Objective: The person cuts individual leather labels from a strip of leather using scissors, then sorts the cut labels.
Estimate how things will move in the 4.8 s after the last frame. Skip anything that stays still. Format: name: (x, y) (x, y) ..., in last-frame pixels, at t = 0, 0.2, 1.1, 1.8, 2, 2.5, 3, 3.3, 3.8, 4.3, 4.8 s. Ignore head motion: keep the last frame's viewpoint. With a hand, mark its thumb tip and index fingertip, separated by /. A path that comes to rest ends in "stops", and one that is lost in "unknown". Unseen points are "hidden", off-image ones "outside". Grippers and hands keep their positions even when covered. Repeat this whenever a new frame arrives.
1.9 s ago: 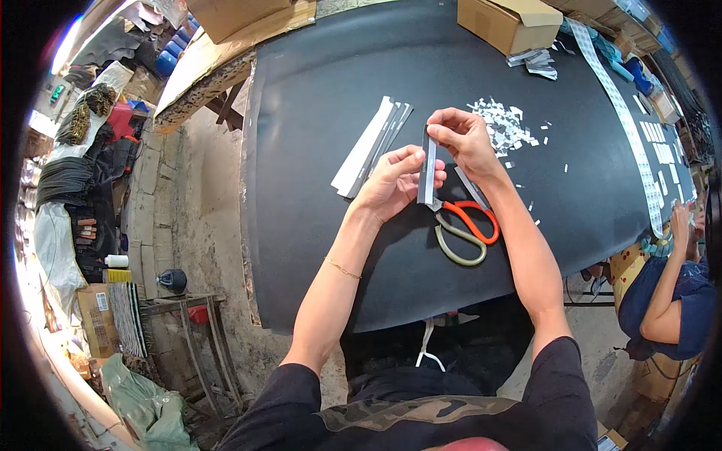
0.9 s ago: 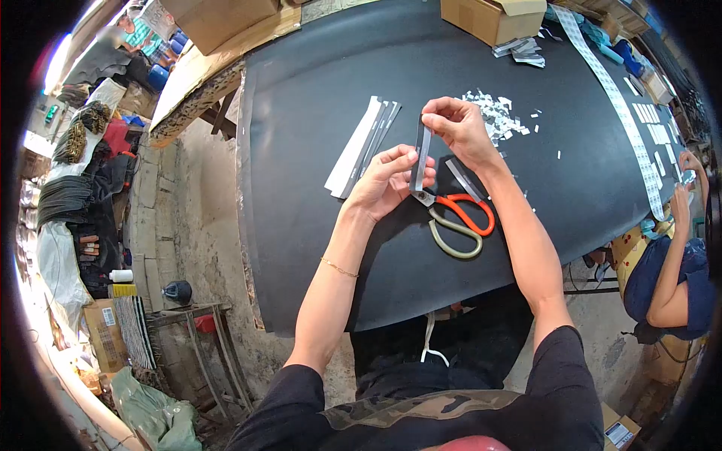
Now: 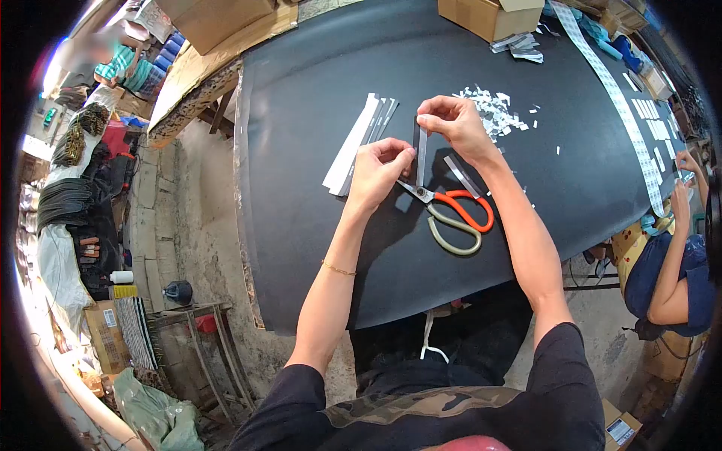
bunch of black and grey leather label strips: (420, 152) (418, 153) (419, 147) (510, 331) (511, 342) (504, 340) stops
single black and grey leather label strip: (461, 177) (461, 177) (506, 168) hidden hidden hidden hidden hidden hidden hidden hidden
left hand: (412, 152)/(414, 155) (412, 151)/(413, 155) (410, 148)/(417, 150) (496, 336)/(497, 331) (497, 347)/(498, 340) (491, 346)/(493, 340) (485, 347)/(488, 341) (489, 349)/(490, 342) stops
right hand: (421, 121)/(418, 117) (421, 119)/(418, 115) (504, 165)/(511, 162) (514, 335)/(514, 325) (515, 347)/(516, 337) (507, 345)/(510, 335) stops

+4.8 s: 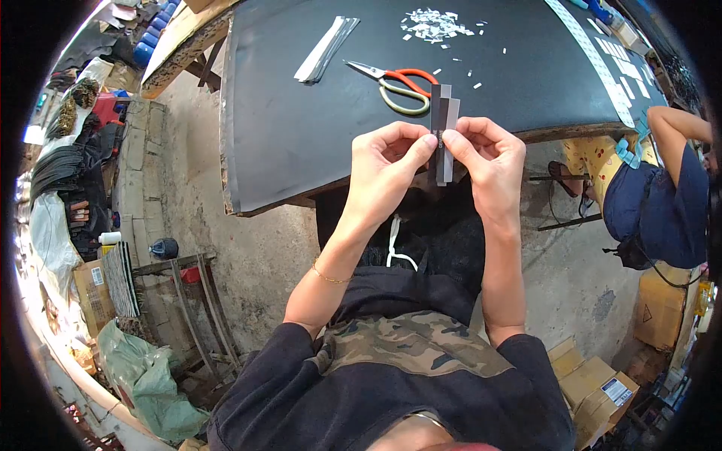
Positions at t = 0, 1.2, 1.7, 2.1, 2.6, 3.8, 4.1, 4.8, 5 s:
scissors with orange and olive handles: (390, 79) (390, 79) (390, 79) (390, 79) (390, 79) (390, 79) (390, 79) outside outside
bunch of black and grey leather label strips: (442, 133) (451, 138) (447, 143) (445, 150) (440, 157) (416, 133) (361, 104) outside outside
left hand: (432, 140)/(433, 139) (438, 142)/(436, 140) (415, 138)/(415, 137) (413, 144)/(413, 149) (401, 149)/(406, 165) (445, 142)/(445, 145) (391, 105)/(391, 106) outside outside
right hand: (448, 134)/(449, 130) (467, 136)/(473, 109) (464, 147)/(471, 119) (473, 154)/(471, 125) (472, 160)/(466, 128) (454, 142)/(460, 118) (414, 91)/(416, 71) (443, 29)/(442, 6) (435, 28)/(435, 6)

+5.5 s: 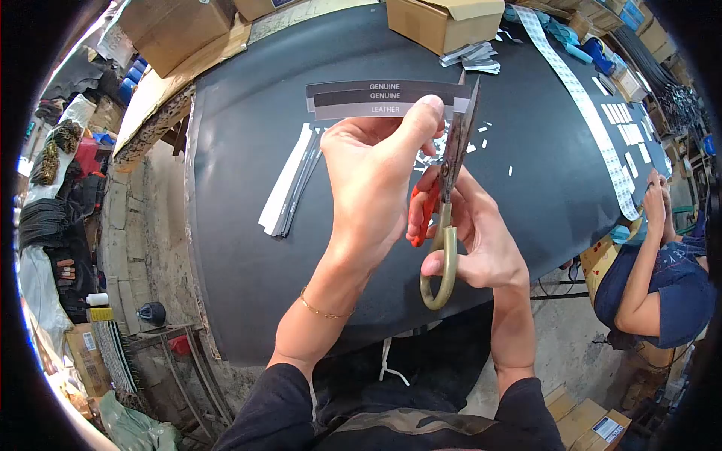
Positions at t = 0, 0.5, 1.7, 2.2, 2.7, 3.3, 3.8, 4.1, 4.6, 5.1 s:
scissors with orange and olive handles: (447, 194) (447, 191) (442, 181) (385, 245) (380, 253) stops
bunch of black and grey leather label strips: (387, 99) (392, 101) (387, 101) (332, 90) (448, 138) (499, 203) (438, 154) (447, 122) (355, 100) (277, 95)
left hand: (434, 106)/(435, 109) (440, 113)/(440, 116) (430, 106)/(432, 113) (396, 95)/(404, 102) (484, 214)/(473, 207) (491, 252)/(481, 237) (338, 151)/(343, 162) (394, 145)/(436, 138) (428, 136)/(442, 126) (353, 110)/(373, 115)
right hand: (414, 272)/(420, 185) (418, 267)/(420, 183) (418, 225)/(420, 188) (396, 260)/(399, 235) (442, 125)/outside (496, 156)/(364, 17) (536, 188)/(541, 87) (553, 169)/(556, 72) (510, 154)/(537, 58) (406, 262)/(403, 234)

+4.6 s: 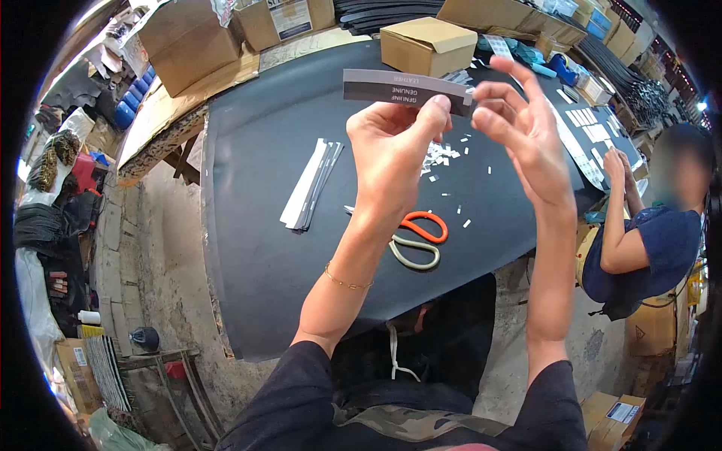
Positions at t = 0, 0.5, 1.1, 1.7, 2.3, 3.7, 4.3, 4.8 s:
scissors with orange and olive handles: (398, 229) (395, 233) (444, 176) (438, 174) (438, 173) (430, 162) (391, 227) (391, 227)
bunch of black and grey leather label strips: (406, 90) (371, 81) (378, 84) (385, 85) (387, 85) (389, 94) (393, 87) (444, 121)
left hand: (442, 105)/(447, 103) (411, 91)/(418, 95) (415, 92)/(422, 93) (425, 97)/(428, 92) (425, 96)/(432, 95) (416, 100)/(416, 103) (412, 101)/(415, 106) (437, 144)/(432, 142)
right hand: (480, 113)/(490, 70) (413, 243)/(409, 219) (429, 221)/(433, 174) (422, 231)/(422, 171) (423, 222)/(423, 170) (423, 180)/(419, 163) (419, 199)/(416, 191) (448, 131)/(450, 128)

